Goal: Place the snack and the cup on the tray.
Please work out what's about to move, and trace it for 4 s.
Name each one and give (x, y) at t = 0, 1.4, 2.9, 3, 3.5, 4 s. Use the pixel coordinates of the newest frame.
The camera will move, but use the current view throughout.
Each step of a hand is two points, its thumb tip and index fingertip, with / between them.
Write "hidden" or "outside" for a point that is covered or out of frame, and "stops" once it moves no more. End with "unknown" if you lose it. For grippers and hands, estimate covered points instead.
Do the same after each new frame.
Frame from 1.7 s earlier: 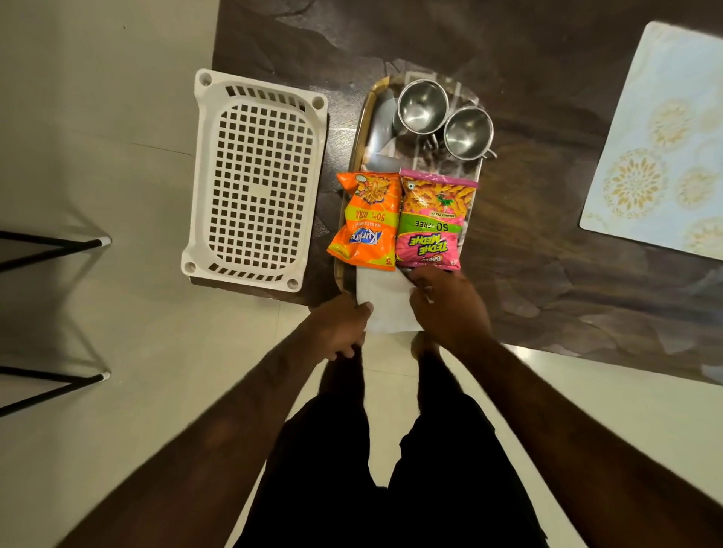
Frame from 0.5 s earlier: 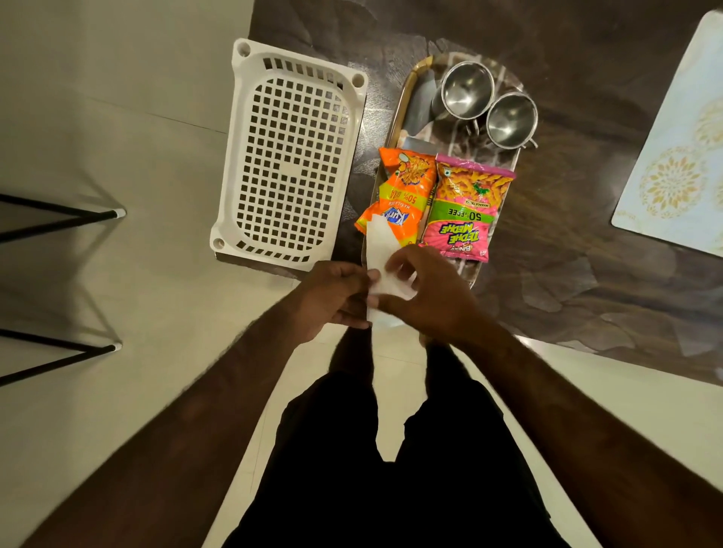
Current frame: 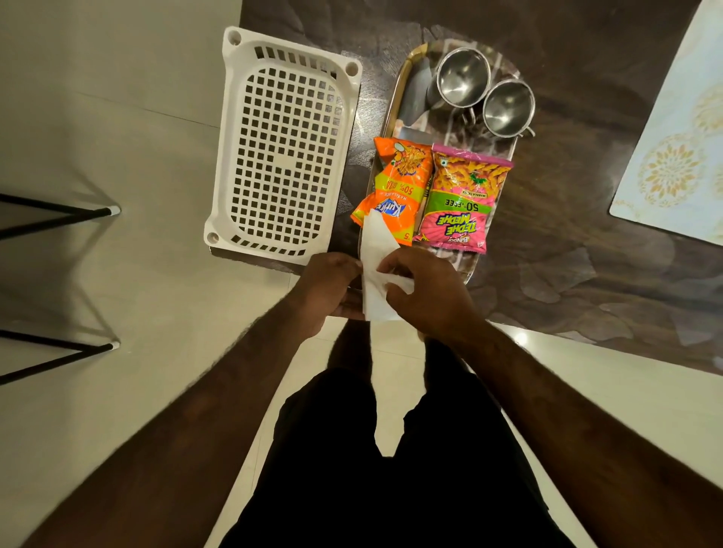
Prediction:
white folded paper napkin: (378, 277) (333, 272) (292, 255) stops
orange Kurkure snack packet: (399, 189) (399, 189) (302, 172) (267, 166) (241, 164) (237, 158)
pink Tedhe Medhe snack packet: (461, 200) (461, 200) (409, 198) (382, 195) (301, 156) (301, 156)
left hand: (359, 265)/(366, 268) (298, 257)/(298, 245) (292, 174)/(288, 161) (254, 173)/(253, 166) (214, 165)/(194, 126) (453, 128)/(449, 60)
right hand: (389, 290)/(381, 273) (300, 242)/(310, 232) (420, 200)/(426, 197) (385, 196)/(392, 192) (379, 202)/(377, 181) (524, 145)/(549, 99)

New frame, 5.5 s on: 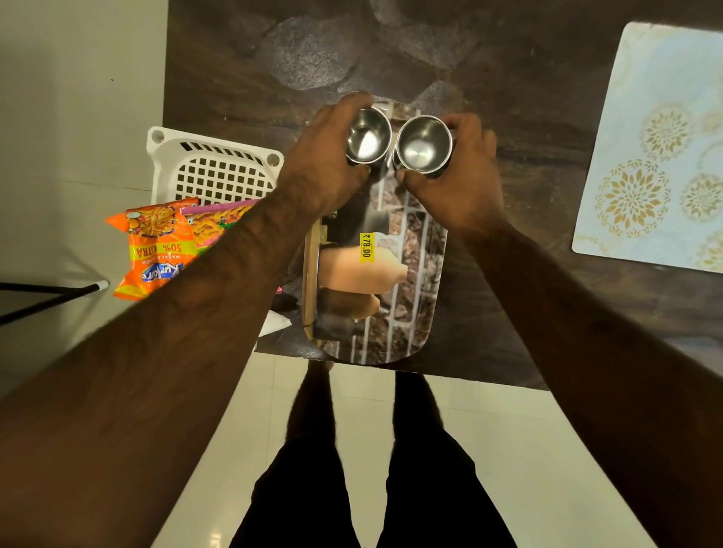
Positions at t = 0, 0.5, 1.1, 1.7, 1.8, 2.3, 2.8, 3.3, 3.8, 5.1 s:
orange Kurkure snack packet: (158, 249) (158, 249) (158, 249) (158, 249) (158, 249) (158, 249) (158, 249) (158, 249) (170, 255) (312, 266)
pink Tedhe Medhe snack packet: (217, 224) (217, 224) (217, 224) (229, 266) (237, 272) (317, 250) (343, 235) (329, 231) (300, 223) (300, 223)
left hand: (364, 171)/(365, 98) (358, 204)/(334, 103) (197, 258)/(179, 237) (238, 288)/(234, 253) (247, 294)/(248, 263) (329, 265)/(307, 236) (349, 248)/(319, 222) (321, 239)/(288, 212) (149, 245)/(129, 252) (284, 300)/(288, 276)
right hand: (405, 173)/(446, 122) (414, 185)/(451, 134) (274, 268)/(271, 253) (224, 264)/(236, 245) (234, 263)/(244, 247) (321, 236)/(325, 231) (339, 218)/(370, 214) (351, 216)/(386, 206) (278, 277)/(259, 267) (330, 171)/(328, 185)

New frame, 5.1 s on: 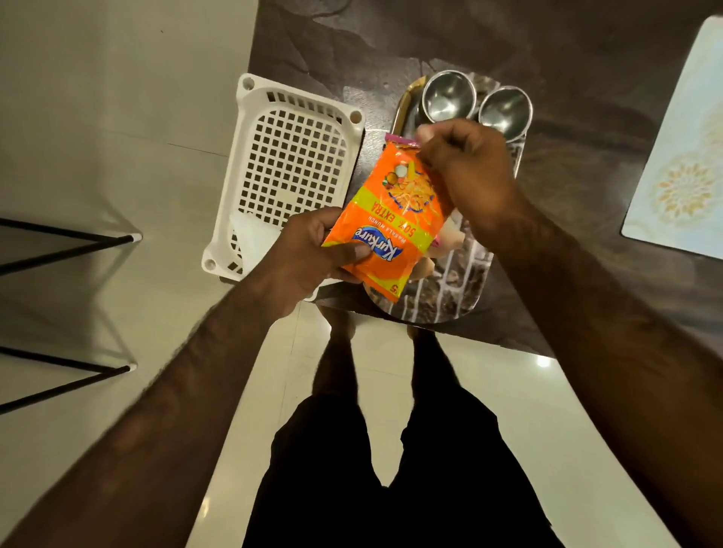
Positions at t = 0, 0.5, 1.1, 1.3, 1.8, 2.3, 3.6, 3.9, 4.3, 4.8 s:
white folded paper napkin: (258, 243) (258, 243) (258, 243) (258, 243) (258, 243) (278, 264) (381, 330) (420, 302) (430, 282) (422, 279)
orange Kurkure snack packet: (391, 219) (469, 223) (485, 236) (479, 216) (475, 205) stops
pink Tedhe Medhe snack packet: (398, 140) (398, 140) (437, 184) (433, 185) (424, 186) (412, 196) stops
left hand: (366, 247)/(369, 226) (454, 253)/(443, 234) (425, 233)/(429, 205) (426, 232)/(429, 198) (423, 233)/(427, 200) (232, 259)/(219, 263) (369, 315)/(367, 309) (406, 305)/(399, 300) (414, 285)/(405, 285) (406, 277)/(393, 293)
right hand: (426, 128)/(421, 142) (484, 218)/(480, 209) (503, 228)/(504, 220) (495, 211)/(503, 198) (495, 197)/(517, 194) (384, 260)/(376, 254) (381, 329)/(380, 302) (453, 309)/(454, 291) (465, 267)/(467, 254) (456, 270)/(465, 254)

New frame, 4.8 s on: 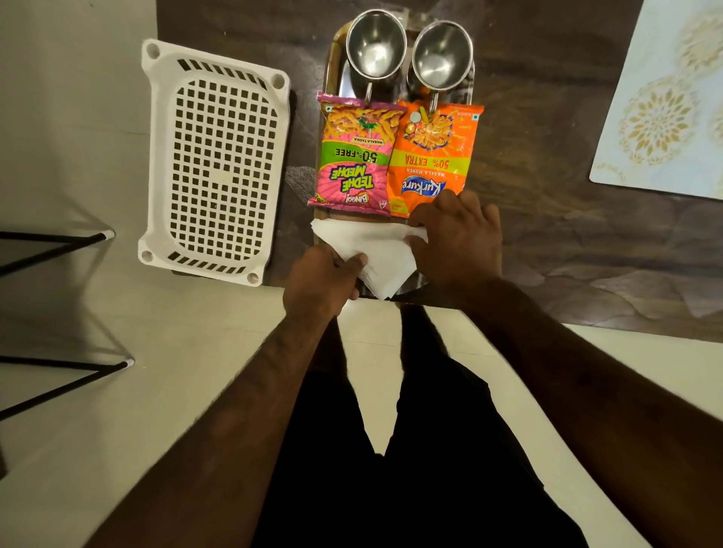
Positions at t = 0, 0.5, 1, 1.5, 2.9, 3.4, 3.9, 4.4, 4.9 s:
white folded paper napkin: (377, 251) (366, 248) (366, 248) (366, 248) (366, 248) (366, 248) (383, 249) (376, 253) (348, 252)
orange Kurkure snack packet: (433, 159) (433, 159) (433, 159) (433, 159) (433, 159) (433, 159) (433, 158) (435, 166) (453, 212)
pink Tedhe Medhe snack packet: (357, 156) (357, 156) (357, 156) (357, 156) (357, 156) (357, 156) (357, 161) (358, 157) (389, 152)
steel cup: (376, 45) (376, 45) (376, 45) (376, 45) (376, 45) (376, 45) (378, 48) (389, 44) (490, 72)
steel cup: (442, 55) (442, 55) (442, 55) (442, 55) (442, 55) (442, 55) (443, 60) (454, 65) (531, 134)
white plastic basket: (220, 173) (220, 173) (215, 175) (233, 169) (238, 174) (232, 175) stops
patterned oval serving tray: (393, 156) (393, 156) (393, 156) (393, 156) (393, 156) (393, 156) (394, 162) (394, 166) (412, 187)
left hand: (361, 250)/(349, 269) (288, 248)/(290, 273) (160, 250)/(137, 258) (181, 256)/(170, 248) (217, 263)/(227, 253) (286, 313)/(286, 312) (381, 290)/(374, 288) (376, 291)/(350, 279) (325, 282)/(308, 252)
right hand: (412, 238)/(422, 220) (382, 203)/(376, 196) (253, 108)/(239, 65) (266, 73)/(240, 40) (264, 71)/(246, 53) outside outside/(407, 19) outside/(402, 25) (514, 61)/(503, 92)

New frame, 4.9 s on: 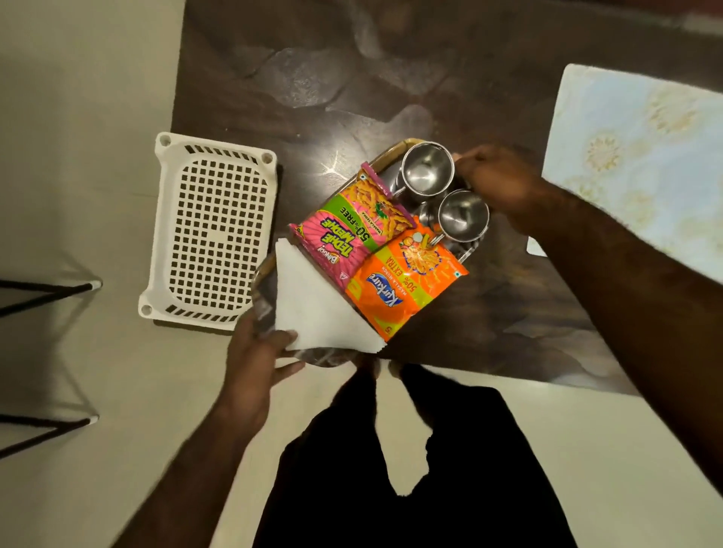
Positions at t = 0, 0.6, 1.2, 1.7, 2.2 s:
white folded paper napkin: (315, 307) (411, 256) (595, 186) (613, 167) (614, 166)
orange Kurkure snack packet: (403, 276) (697, 307) outside outside outside
pink Tedhe Medhe snack packet: (352, 225) (478, 210) (657, 155) (675, 144) (673, 144)
steel cup: (427, 169) (591, 211) outside outside outside
steel cup: (463, 216) (602, 271) outside outside outside
patterned oval serving tray: (372, 253) (488, 247) (666, 186) (679, 174) (678, 174)
left hand: (293, 335)/(280, 307) (396, 264)/(402, 228) (596, 181)/(586, 145) (621, 162)/(611, 127) (621, 161)/(621, 125)
right hand: (448, 161)/(443, 182) (601, 225)/(608, 237) outside outside outside

